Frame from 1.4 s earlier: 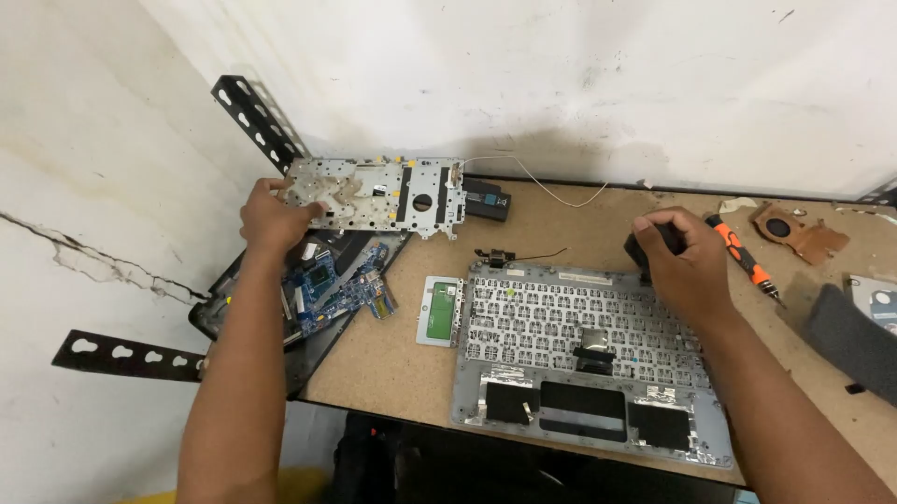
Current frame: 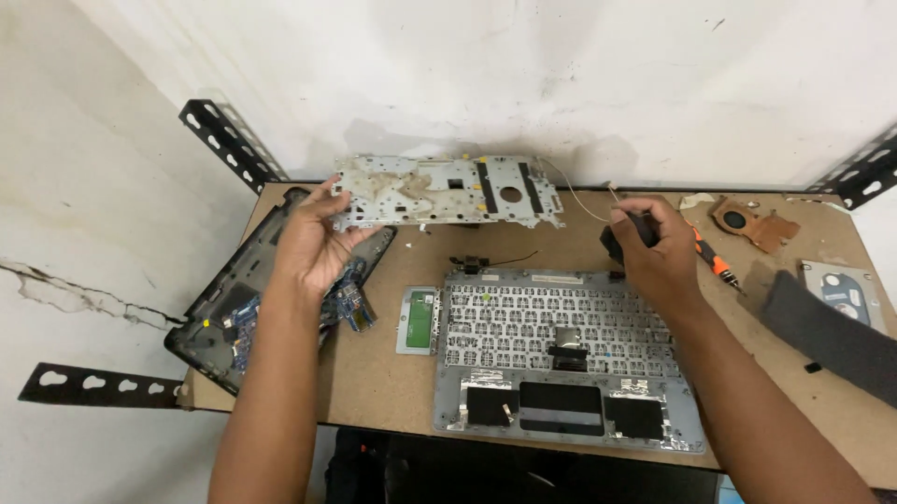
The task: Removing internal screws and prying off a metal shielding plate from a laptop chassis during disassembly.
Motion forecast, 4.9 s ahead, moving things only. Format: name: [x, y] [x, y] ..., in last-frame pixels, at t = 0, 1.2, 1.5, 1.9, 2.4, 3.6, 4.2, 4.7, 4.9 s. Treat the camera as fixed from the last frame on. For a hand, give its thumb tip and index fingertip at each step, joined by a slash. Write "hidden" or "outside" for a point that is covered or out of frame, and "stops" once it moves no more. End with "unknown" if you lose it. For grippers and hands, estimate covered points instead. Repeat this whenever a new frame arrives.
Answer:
perforated metal shielding plate: [443, 190] [514, 200] [517, 198] [525, 203] [527, 201] [526, 207] [515, 214] stops
small black foam wad: [629, 235] [615, 249] [618, 247] [623, 247] stops
long black laptop battery: [446, 209] [446, 209] [446, 209] [439, 208] [437, 204] [370, 198] [349, 195] stops
left hand: [347, 196]/[343, 177] [436, 188]/[429, 181] [416, 201]/[425, 187] [448, 230]/[438, 191] [485, 218]/[433, 183] [430, 217]/[383, 188] [475, 230]/[453, 174] [451, 196]/[451, 197] [453, 201]/[456, 195]
right hand: [619, 215]/[615, 207] [595, 232]/[596, 233] [604, 230]/[604, 234] [611, 224]/[611, 235] [610, 224]/[610, 236] [612, 228]/[609, 231] [604, 237]/[599, 243] stops

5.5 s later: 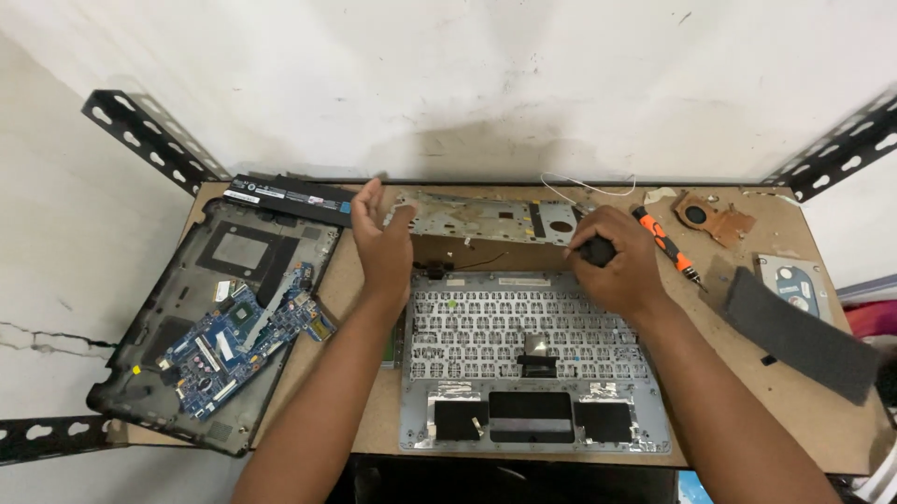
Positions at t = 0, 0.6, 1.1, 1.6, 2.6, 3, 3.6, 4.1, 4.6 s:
small black foam wad: [597, 251] [596, 251] [596, 252] [594, 252] [594, 252] [588, 256] [603, 243] [625, 227] [620, 228]
left hand: [411, 203]/[377, 180] [419, 215]/[396, 193] [437, 220]/[433, 225] [430, 221]/[429, 230] [428, 233]/[430, 234] [426, 230]/[420, 236] [426, 233]/[417, 240] [418, 236]/[416, 239] [414, 235]/[417, 236]
right hand: [568, 244]/[570, 251] [573, 245]/[570, 250] [570, 246]/[569, 252] [567, 247]/[568, 252] [568, 250]/[568, 254] [571, 247]/[557, 252] [584, 242]/[575, 231] [604, 216]/[604, 203] [617, 206]/[612, 200]

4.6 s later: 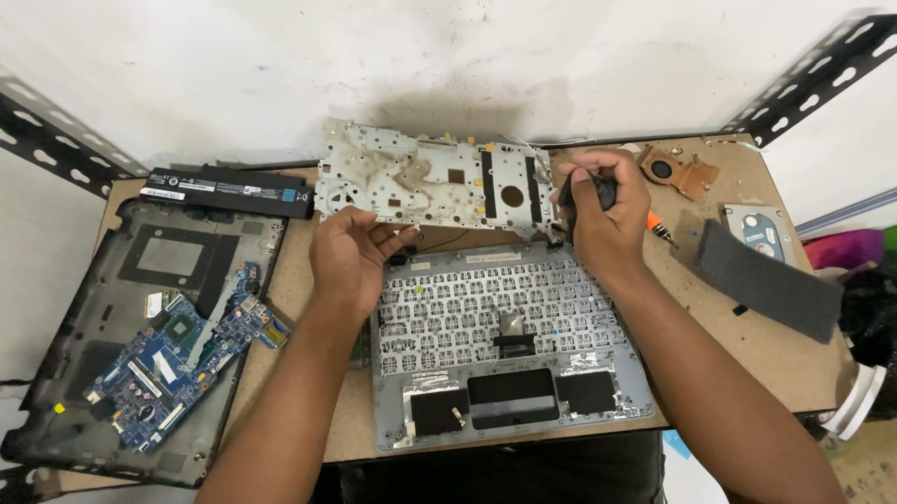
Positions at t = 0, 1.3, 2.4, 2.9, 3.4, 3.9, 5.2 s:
small black foam wad: [589, 193] [574, 197] [570, 189] [557, 196] [576, 197] [560, 202] [522, 191]
left hand: [367, 221]/[371, 221] [362, 218]/[361, 219] [364, 216]/[366, 219] [365, 216]/[368, 216] [363, 217]/[370, 217] [363, 220]/[373, 212] [370, 218]/[383, 203]
right hand: [584, 169]/[578, 163] [571, 210]/[578, 173] [574, 203]/[560, 177] [564, 203]/[559, 183] [591, 195]/[567, 190] [585, 200]/[555, 193] [516, 211]/[519, 192]

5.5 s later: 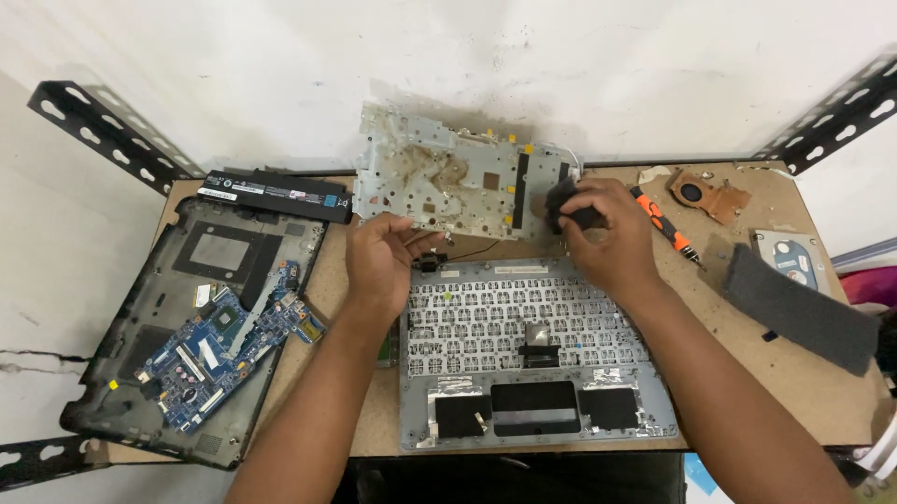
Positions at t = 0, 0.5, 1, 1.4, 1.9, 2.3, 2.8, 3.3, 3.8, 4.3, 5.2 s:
small black foam wad: [568, 207] [562, 218] [571, 222] [569, 219] [559, 221] [542, 227] [543, 226] [551, 222] [571, 208] [543, 222] [576, 197]
left hand: [405, 226]/[416, 212] [404, 225]/[418, 214] [402, 225]/[417, 218] [403, 226]/[416, 217] [405, 225]/[415, 215] [407, 222]/[417, 218] [408, 219]/[404, 232] [409, 220]/[405, 228] [407, 224]/[417, 216] stops
right hand: [564, 216]/[567, 207] [548, 227]/[562, 194] [566, 224]/[567, 208] [569, 221]/[575, 216] [563, 226]/[567, 219] [548, 235]/[549, 227] [543, 234]/[554, 230] [544, 234]/[564, 230] [565, 219]/[582, 212] [545, 237]/[546, 221] [574, 214]/[589, 196]

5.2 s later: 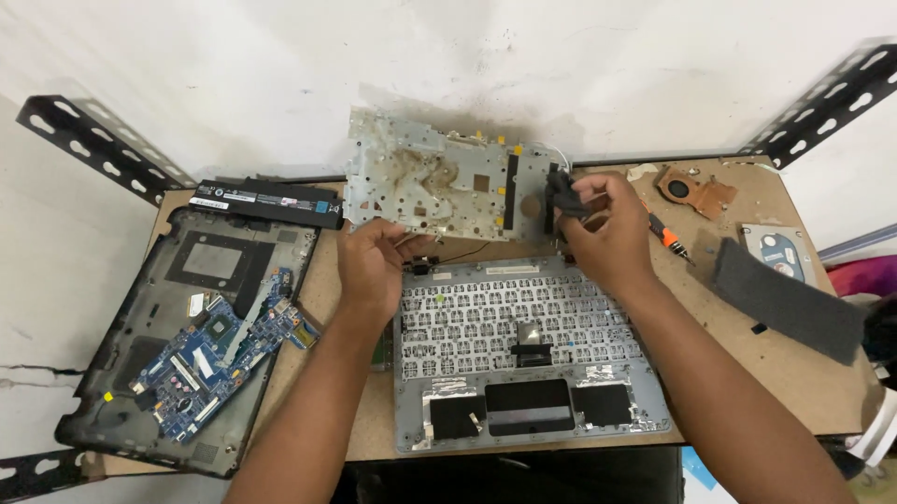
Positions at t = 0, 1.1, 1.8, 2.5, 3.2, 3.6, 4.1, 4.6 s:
small black foam wad: [563, 197] [570, 195] [560, 196] [554, 200] [533, 225] [555, 222] [533, 207] [507, 214]
left hand: [399, 233]/[404, 215] [402, 226]/[399, 235] [401, 230]/[385, 246] [401, 234]/[394, 242] [395, 236]/[395, 239] [401, 236]/[398, 211] [406, 234]/[367, 216] [410, 232]/[378, 206]
right hand: [562, 214]/[576, 196] [580, 200]/[584, 196] [558, 211]/[565, 205] [563, 219]/[555, 197] [547, 232]/[529, 225] [567, 227]/[552, 221] [554, 219]/[541, 205] [512, 253]/[506, 218]

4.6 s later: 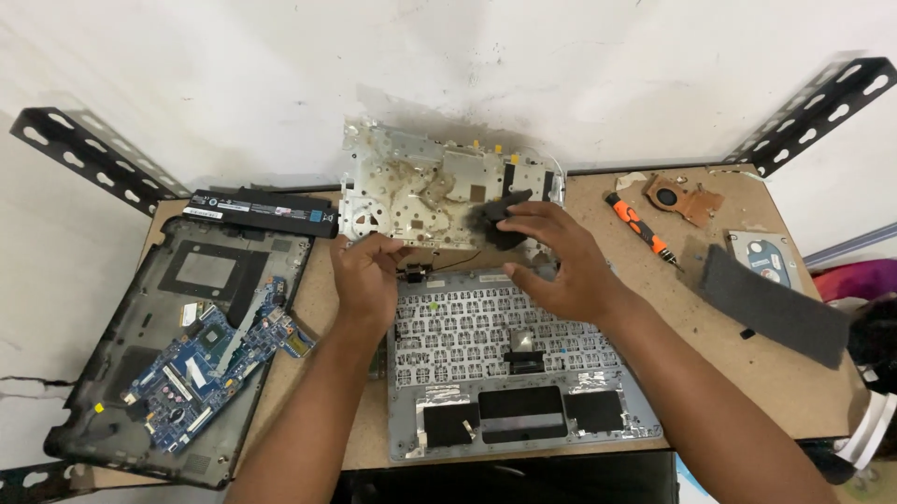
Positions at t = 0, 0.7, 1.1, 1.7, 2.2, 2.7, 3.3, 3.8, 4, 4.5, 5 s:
small black foam wad: [499, 220] [500, 226] [518, 222] [523, 227] [519, 231] [516, 240] [504, 234] [548, 201] [552, 195] [547, 203] [541, 204]
left hand: [404, 239]/[372, 212] [400, 238]/[375, 216] [399, 238]/[380, 221] [398, 236]/[380, 215] [395, 231]/[375, 203] [398, 235]/[388, 215] [399, 232]/[414, 225] [399, 233]/[411, 223] [401, 232]/[379, 218] [402, 232]/[374, 217] [400, 233]/[372, 212]
right hand: [504, 258]/[497, 224] [512, 256]/[500, 232] [518, 237]/[526, 216] [539, 240]/[533, 236] [523, 250]/[521, 240] [529, 261]/[524, 251] [506, 257]/[518, 243] [552, 225]/[564, 221] [559, 220]/[584, 169] [567, 205]/[557, 183] [560, 217]/[547, 197]

